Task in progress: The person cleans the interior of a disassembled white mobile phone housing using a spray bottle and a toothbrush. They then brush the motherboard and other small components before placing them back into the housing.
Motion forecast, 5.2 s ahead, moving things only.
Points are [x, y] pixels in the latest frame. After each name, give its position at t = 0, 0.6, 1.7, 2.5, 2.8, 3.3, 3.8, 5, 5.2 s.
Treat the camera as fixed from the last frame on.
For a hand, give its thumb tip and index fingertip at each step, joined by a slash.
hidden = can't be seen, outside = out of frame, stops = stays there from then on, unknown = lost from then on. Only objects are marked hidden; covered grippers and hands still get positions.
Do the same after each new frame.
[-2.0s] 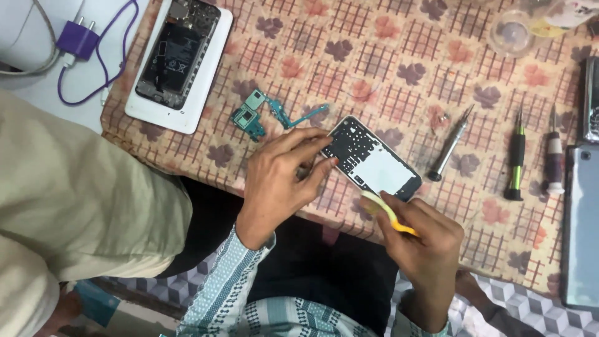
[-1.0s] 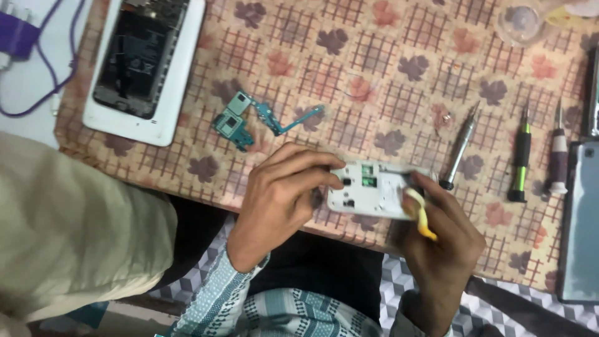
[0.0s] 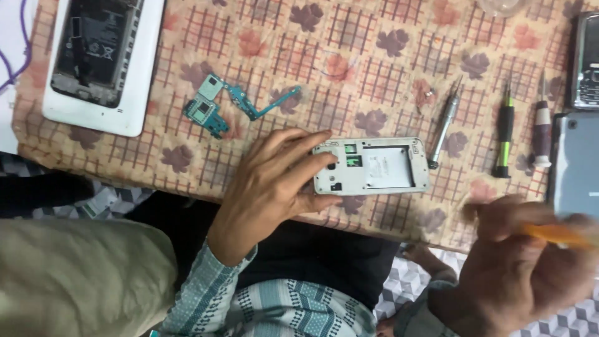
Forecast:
yellow toothbrush: [557, 234] [552, 208] [496, 215] [438, 181] [430, 180] [440, 186] [381, 158] [413, 316] [417, 315]
white phone housing frame: [371, 167] [373, 172] [365, 119] [365, 119] [365, 119] [368, 152] [335, 113] stops
black phone chassis: [384, 167] [386, 170] [374, 177] stops
teal motherboard with metal shields: [206, 107] [206, 107] [219, 116] [341, 175] [352, 178] [359, 181] [319, 172] [353, 181] [353, 181]
left hand: [338, 208]/[329, 160] [336, 209]/[331, 162] [198, 129]/[185, 93] [313, 191]/[325, 180] [333, 211]/[333, 172] [324, 175]/[327, 158] [305, 189]/[304, 167] [229, 313]/[235, 304] [233, 312]/[238, 305]
right hand: [499, 232]/[511, 213] [459, 185]/[500, 168] [487, 220]/[508, 209] [399, 198]/[402, 184] [378, 207]/[392, 185] [378, 209]/[396, 185] [358, 187]/[361, 146] [427, 278]/[424, 274] [424, 279]/[426, 273]

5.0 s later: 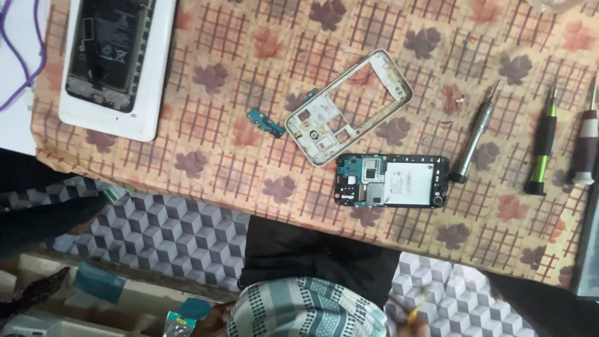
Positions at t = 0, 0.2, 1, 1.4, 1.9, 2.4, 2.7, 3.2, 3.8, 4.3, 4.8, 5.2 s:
yellow toothbrush: [415, 311] [419, 310] [439, 307] [453, 300] [400, 219] [460, 226] [482, 301] [523, 271] [426, 175] [497, 218] [496, 231] [488, 238]
black phone chassis: [392, 181] [392, 181] [392, 181] [392, 181] [392, 181] [392, 181] [392, 181] [394, 183] [391, 187] [388, 192] stops
teal motherboard with metal shields: [363, 174] [363, 174] [363, 174] [377, 169] [360, 173] [377, 179] [400, 183] [385, 194] [368, 185] [365, 195] [357, 198] [353, 212]
left hand: [233, 294]/[239, 286] [238, 293]/[243, 286] [234, 266]/[238, 260] [351, 218]/[355, 177] [357, 202]/[353, 154] [358, 189]/[355, 172] [344, 188]/[345, 158] [363, 225]/[364, 179] [352, 211]/[351, 170] [355, 215]/[352, 181] [355, 218]/[367, 178] [343, 202]/[358, 185]
right hand: [432, 274]/[429, 270] [429, 278]/[432, 272] [427, 297]/[440, 295] [408, 229]/[413, 214] [382, 211]/[414, 170] [394, 211]/[413, 182] [406, 215]/[408, 203] [433, 208]/[443, 197] [387, 175]/[397, 159] [433, 185]/[440, 178] [429, 192]/[439, 187] [430, 194]/[437, 188]

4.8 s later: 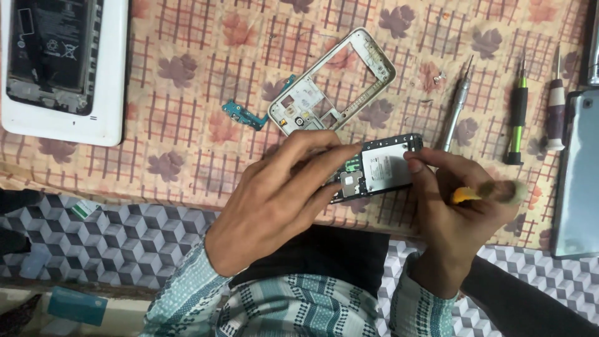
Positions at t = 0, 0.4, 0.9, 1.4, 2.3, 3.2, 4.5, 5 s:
yellow toothbrush: [482, 193] [475, 201] [547, 216] [527, 230] [534, 221] [532, 225] [490, 211] [495, 218]
black phone chassis: [373, 168] [376, 166] [377, 167] [375, 163] [379, 157] [375, 157] stops
teal motherboard with metal shields: [343, 174] [340, 189] [335, 191] [331, 192] [338, 187] [330, 190] [305, 173] [329, 192]
left hand: [341, 194]/[350, 151] [327, 179]/[342, 159] [309, 195]/[341, 149] [337, 223]/[321, 161] [348, 208]/[331, 171] [341, 207]/[328, 178] [253, 164]/[311, 155] [325, 181]/[315, 146]
right hand: [415, 160]/[424, 154] [416, 162]/[423, 156] [471, 167]/[478, 171] [430, 185]/[439, 187] [433, 177]/[442, 182] [436, 180]/[441, 183] [431, 179]/[446, 185] [414, 180]/[426, 181]

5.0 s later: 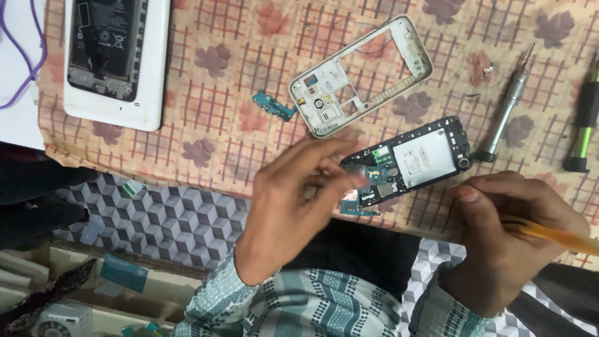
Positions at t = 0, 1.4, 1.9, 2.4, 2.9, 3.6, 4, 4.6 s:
yellow toothbrush: [560, 239] [566, 241] [488, 269] [538, 271] [431, 290] [484, 242] [449, 246] [454, 236]
teal motherboard with metal shields: [363, 189] [384, 178] [394, 192] [406, 182] [378, 172] [414, 168] [402, 174] [410, 177]
left hand: [361, 183]/[352, 144] [389, 210]/[381, 163] [373, 186]/[400, 171] [369, 176]/[381, 166] [355, 171]/[357, 131] [385, 226]/[384, 163] [386, 215]/[380, 153] [389, 223]/[376, 148]
right hand: [462, 186]/[476, 189] [453, 185]/[467, 182] [396, 217]/[434, 162] [413, 213]/[435, 177] [404, 190]/[410, 193] [402, 193]/[446, 164] [399, 209]/[403, 191] [414, 205]/[447, 160]

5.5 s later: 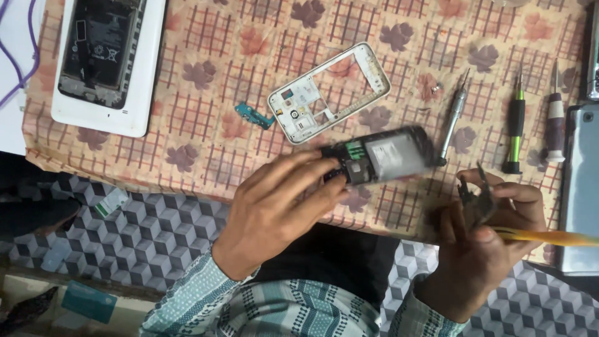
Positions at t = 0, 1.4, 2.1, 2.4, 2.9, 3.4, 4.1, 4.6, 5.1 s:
yellow toothbrush: [552, 239] [452, 225] [505, 178] [511, 182] [526, 228] [439, 226] [455, 231] [487, 214] [513, 287]
black phone chassis: [377, 157] [381, 168] [383, 172] stops
teal motherboard with metal shields: [478, 198] [372, 204] [420, 226] [420, 237] [408, 231] [374, 212] [376, 216] [377, 215] [401, 231]
left hand: [338, 202]/[332, 184] [350, 229]/[343, 191] [403, 236]/[402, 194] [401, 228]/[404, 213] [372, 222]/[379, 213] [344, 212]/[346, 193] [353, 225]/[354, 192] [368, 243]/[365, 214] [365, 258]/[374, 242]
right hand: [473, 223]/[490, 200] [381, 226]/[411, 198] [450, 238]/[437, 187] [449, 244]/[439, 189] [418, 243]/[446, 207] [378, 232]/[404, 204] [385, 244]/[412, 192] [403, 233]/[427, 194] [405, 231]/[427, 214]

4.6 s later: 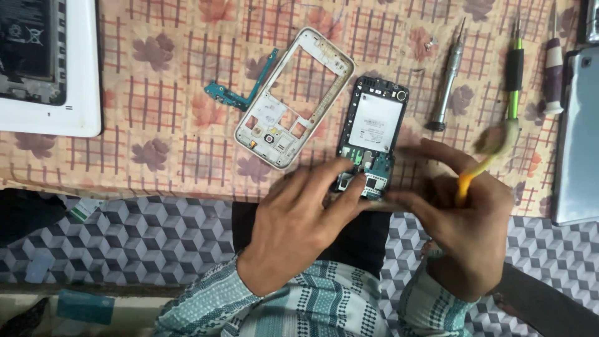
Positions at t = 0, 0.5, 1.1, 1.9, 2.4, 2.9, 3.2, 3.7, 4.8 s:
yellow toothbrush: [484, 164] [518, 239] [417, 256] [480, 218] [519, 214] [450, 234] [488, 198] [526, 201] [427, 208]
teal motherboard with metal shields: [369, 180] [397, 194] [355, 179] [368, 168] [394, 193] [365, 181] [360, 179] [378, 171] [368, 169]
left hand: [362, 211]/[356, 181] [361, 227]/[369, 210] [339, 190]/[334, 156] [333, 188]/[347, 158] [380, 227]/[378, 166] [355, 202]/[371, 169] [344, 181]/[365, 150] [362, 208]/[352, 140] [350, 163]/[345, 157]
right hand: [396, 194]/[418, 150] [400, 193]/[423, 173] [368, 197]/[409, 174] [390, 191]/[408, 175] [399, 206]/[415, 168] [366, 204]/[391, 176] [391, 195]/[409, 159] [406, 186]/[434, 153] [372, 196]/[397, 167]

